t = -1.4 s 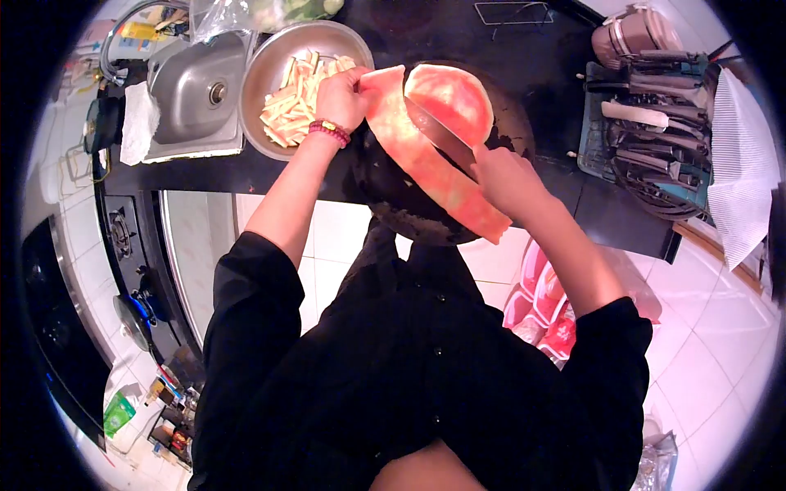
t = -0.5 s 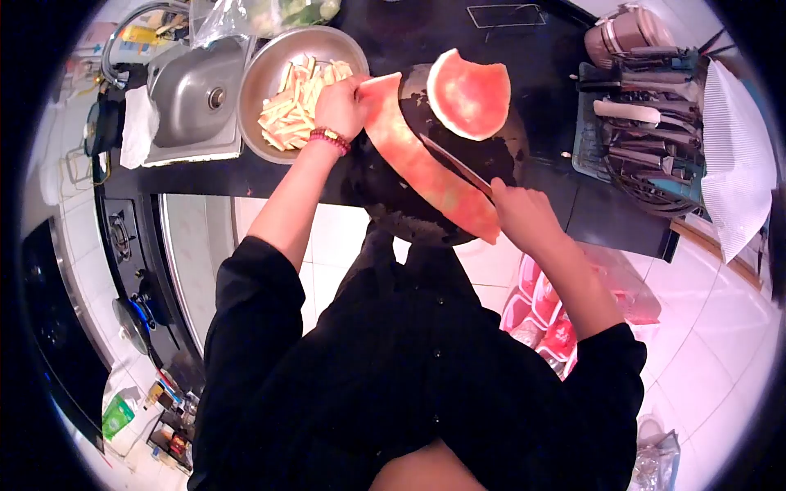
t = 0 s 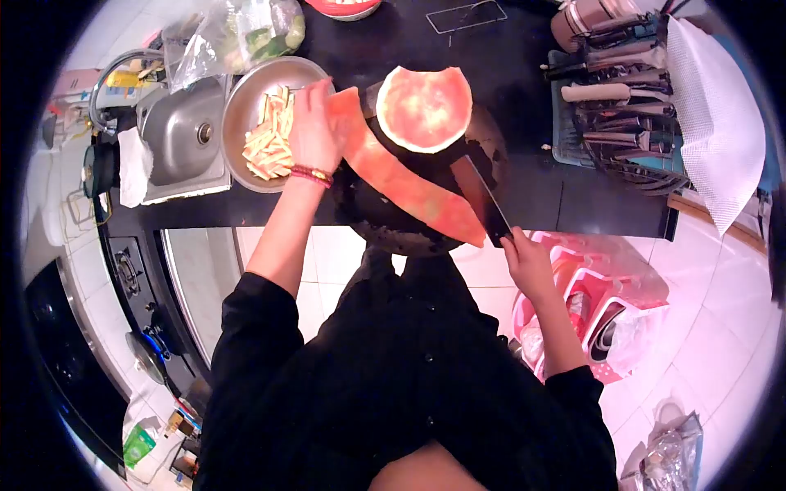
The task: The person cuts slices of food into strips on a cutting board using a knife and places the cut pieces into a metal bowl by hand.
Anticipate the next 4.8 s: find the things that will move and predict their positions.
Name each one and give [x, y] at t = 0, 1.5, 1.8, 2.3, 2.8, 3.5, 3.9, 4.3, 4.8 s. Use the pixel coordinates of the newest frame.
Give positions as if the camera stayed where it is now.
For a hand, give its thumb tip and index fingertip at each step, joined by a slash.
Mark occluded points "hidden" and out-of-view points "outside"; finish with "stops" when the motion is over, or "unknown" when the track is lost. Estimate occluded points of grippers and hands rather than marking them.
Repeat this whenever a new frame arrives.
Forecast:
steel cleaver: [480, 199] [374, 199] [421, 226] [510, 209] [488, 180] [479, 188] [477, 191] [472, 192] [462, 191]
long watermelon rind slice: [403, 182] [297, 217] [294, 222] [423, 180] [422, 182] [408, 198] stops
left hand: [342, 117]/[333, 82] [266, 214]/[266, 200] [271, 218]/[271, 199] [384, 192]/[376, 177] [428, 203]/[427, 154] [418, 217]/[435, 178] [425, 216]/[443, 180] [436, 206]/[458, 191] [440, 205]/[460, 190]
right hand: [504, 241]/[510, 239] [387, 241]/[395, 241] [421, 269]/[428, 270] [505, 248]/[508, 251] [504, 220]/[509, 217] [496, 228]/[503, 226] [492, 231]/[498, 230] [493, 234]/[498, 230] [490, 237]/[491, 228]

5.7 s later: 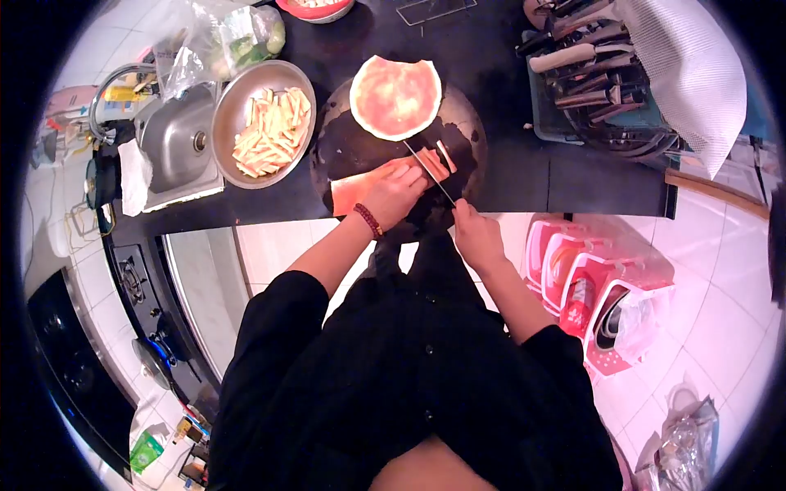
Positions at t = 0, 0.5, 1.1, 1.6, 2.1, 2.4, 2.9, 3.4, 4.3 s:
steel cleaver: [431, 174] [424, 176] [416, 177] [410, 177] [403, 175] [400, 175] [389, 175] [386, 175] [381, 178]
long watermelon rind slice: [378, 185] [374, 188] [371, 189] [368, 190] [367, 190] [363, 191] [359, 194] [357, 194] [352, 199]
left hand: [418, 190]/[421, 183] [403, 199]/[412, 188] [403, 196]/[412, 185] [402, 197]/[404, 189] [398, 200]/[398, 192] [385, 205]/[390, 200] [383, 203]/[395, 191] [382, 207]/[386, 201] [359, 217]/[361, 208]
right hand: [460, 216]/[462, 213] [449, 217]/[455, 216] [437, 215]/[444, 214] [428, 214]/[435, 211] [421, 215]/[429, 214] [421, 215]/[429, 214] [411, 216]/[419, 216] [407, 216]/[412, 213] [402, 220]/[408, 216]

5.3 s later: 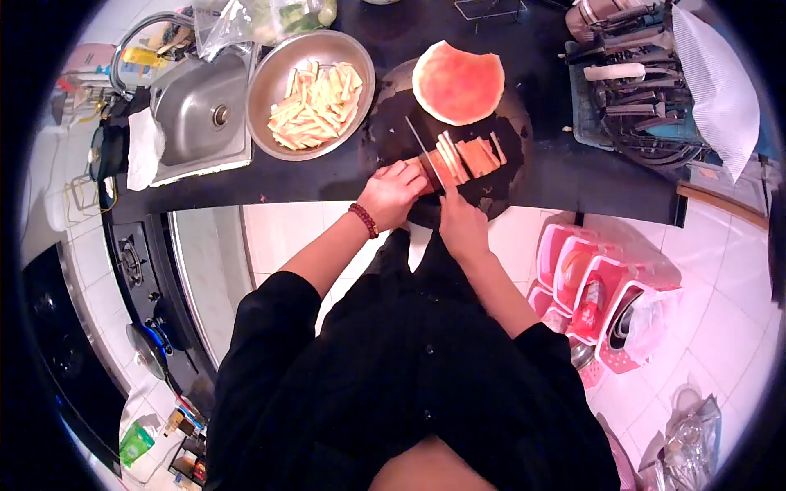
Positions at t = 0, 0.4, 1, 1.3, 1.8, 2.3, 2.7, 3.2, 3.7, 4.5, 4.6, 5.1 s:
steel cleaver: [426, 157] [422, 157] [425, 161] [430, 159] [446, 159] [444, 167] [440, 164] [439, 162] [435, 163] [424, 181] [426, 188] [432, 189]
long watermelon rind slice: [403, 179] [400, 178] [397, 184] [400, 184] [402, 175] [383, 161] stops
left hand: [415, 195]/[421, 185] [415, 196]/[419, 186] [406, 203]/[407, 172] [402, 198]/[404, 161] [409, 194]/[403, 154] [420, 199]/[428, 188] [418, 198]/[427, 188] [415, 199]/[423, 189] [414, 195]/[423, 191] [393, 174]/[382, 138] [391, 172]/[379, 134] [385, 180]/[378, 146]
right hand: [441, 203]/[448, 192] [435, 206]/[442, 201] [442, 203]/[450, 201] [450, 198]/[459, 197] [466, 199]/[473, 199] [461, 210]/[467, 206] [456, 208]/[463, 206] [450, 206]/[458, 205] [444, 207]/[452, 206] [438, 225]/[445, 224] [441, 232]/[448, 231] [462, 226]/[468, 224]

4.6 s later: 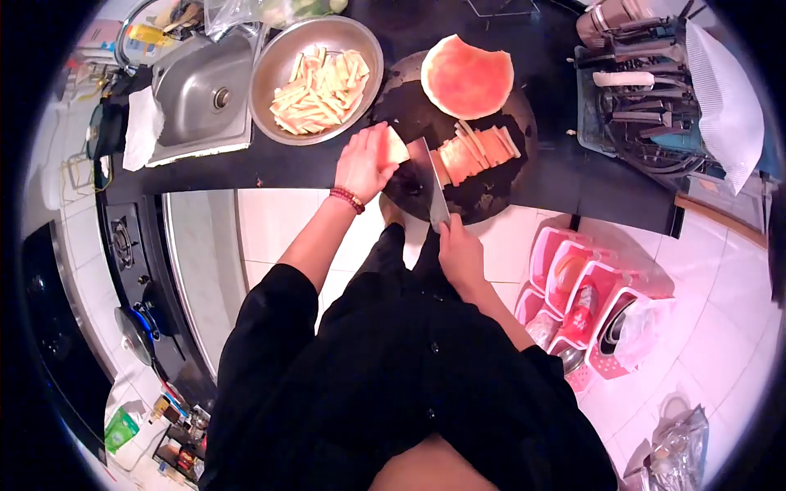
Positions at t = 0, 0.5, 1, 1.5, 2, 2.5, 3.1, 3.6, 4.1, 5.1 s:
steel cleaver: [429, 180] [434, 182] [437, 168] [428, 156] [421, 156] [414, 160] [409, 159] [410, 159] [402, 163] [401, 165]
long watermelon rind slice: [387, 150] [384, 155] [407, 174] [412, 170] [407, 173] [405, 175] [404, 177] [401, 178] stops
left hand: [393, 162]/[384, 122] [386, 170]/[382, 135] [407, 187]/[409, 159] [411, 192]/[419, 181] [410, 193]/[417, 180] [410, 192]/[415, 181] [392, 203]/[402, 194] [392, 201]/[399, 194] [392, 200]/[398, 193] [395, 194]/[398, 189]
right hand: [441, 226]/[448, 225] [462, 221]/[468, 219] [454, 209]/[461, 209] [450, 199]/[456, 195] [442, 200]/[449, 197] [437, 201]/[444, 199] [432, 203]/[440, 201] [425, 202]/[435, 201] [418, 207]/[428, 207] [419, 209]/[428, 208]

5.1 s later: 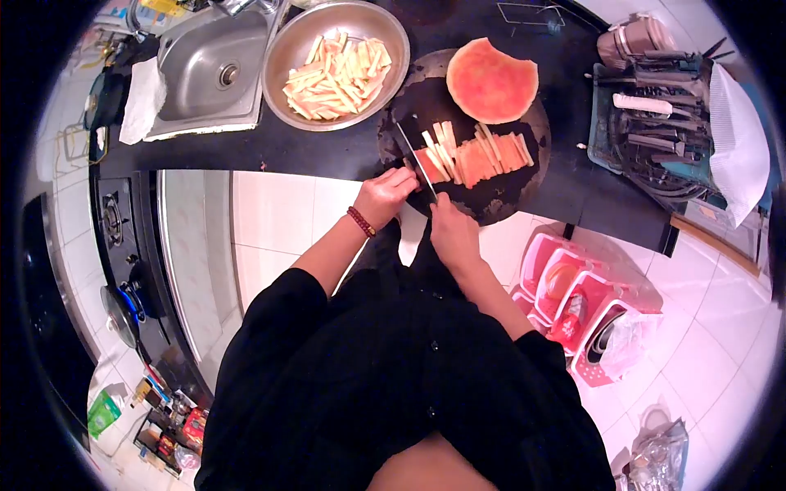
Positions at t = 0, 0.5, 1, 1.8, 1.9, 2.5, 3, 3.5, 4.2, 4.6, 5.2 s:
steel cleaver: [418, 162] [462, 144] [479, 141] [548, 160] [540, 158] [534, 161] [534, 160] [535, 159] [535, 160] [518, 167] [502, 180]
long watermelon rind slice: [410, 174] [432, 159] hidden hidden hidden hidden hidden hidden hidden hidden hidden
left hand: [410, 191]/[413, 186] [421, 162]/[424, 157] [453, 126]/[469, 128] [456, 150]/[445, 129] [440, 129]/[433, 118] [365, 80]/[365, 72] [368, 80]/[369, 73] outside [384, 123]/[388, 91] [460, 195]/[443, 140] [460, 196]/[459, 136]
right hand: [432, 208]/[440, 208] [467, 183]/[471, 185] [489, 175]/[478, 179] [552, 183]/[546, 190] [544, 183]/[539, 189] [535, 185]/[531, 191] [535, 183]/[532, 193] [536, 183]/[533, 192] [536, 185]/[534, 196] [523, 188]/[521, 195] [507, 198]/[506, 206]

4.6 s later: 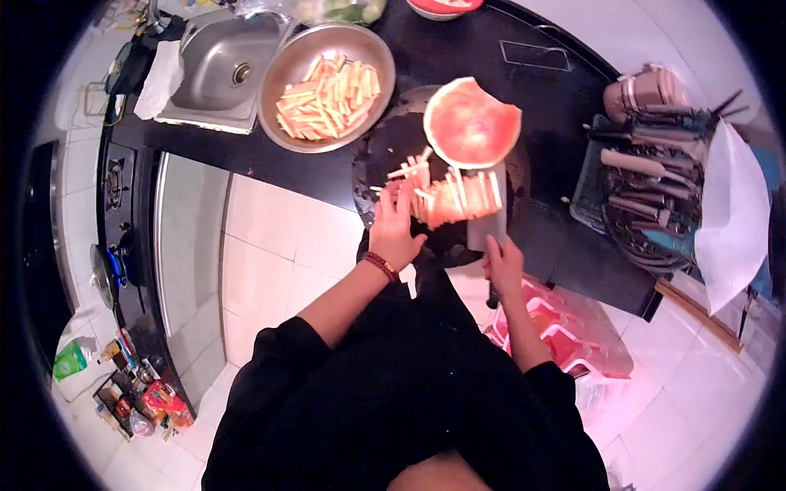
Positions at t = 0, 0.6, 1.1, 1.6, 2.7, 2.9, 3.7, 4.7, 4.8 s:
steel cleaver: [488, 215] [468, 226] [453, 228] [451, 231] [355, 106] [371, 101] [512, 218] [459, 232] [462, 236]
bunch of watermelon rind strips: [462, 198] [458, 198] [454, 200] [449, 200] [339, 98] [344, 87] stops
bunch of watermelon rind strips: [409, 180] [409, 180] [409, 180] [409, 180] [409, 180] [409, 180] [427, 188] [455, 213] [458, 217]
left hand: [420, 235]/[408, 179] [421, 235]/[427, 176] [418, 228]/[437, 184] [420, 225]/[437, 190] [304, 116]/[297, 76] [308, 107]/[302, 79] [405, 202]/[413, 153] [433, 237]/[447, 186] [439, 243]/[449, 190]
right hand: [489, 237]/[487, 244] [469, 245]/[467, 252] [454, 249]/[453, 254] [453, 250]/[450, 254] [369, 138]/[375, 136] [385, 138]/[390, 138] [502, 245]/[500, 245] [455, 256]/[453, 258] [456, 261]/[455, 263]

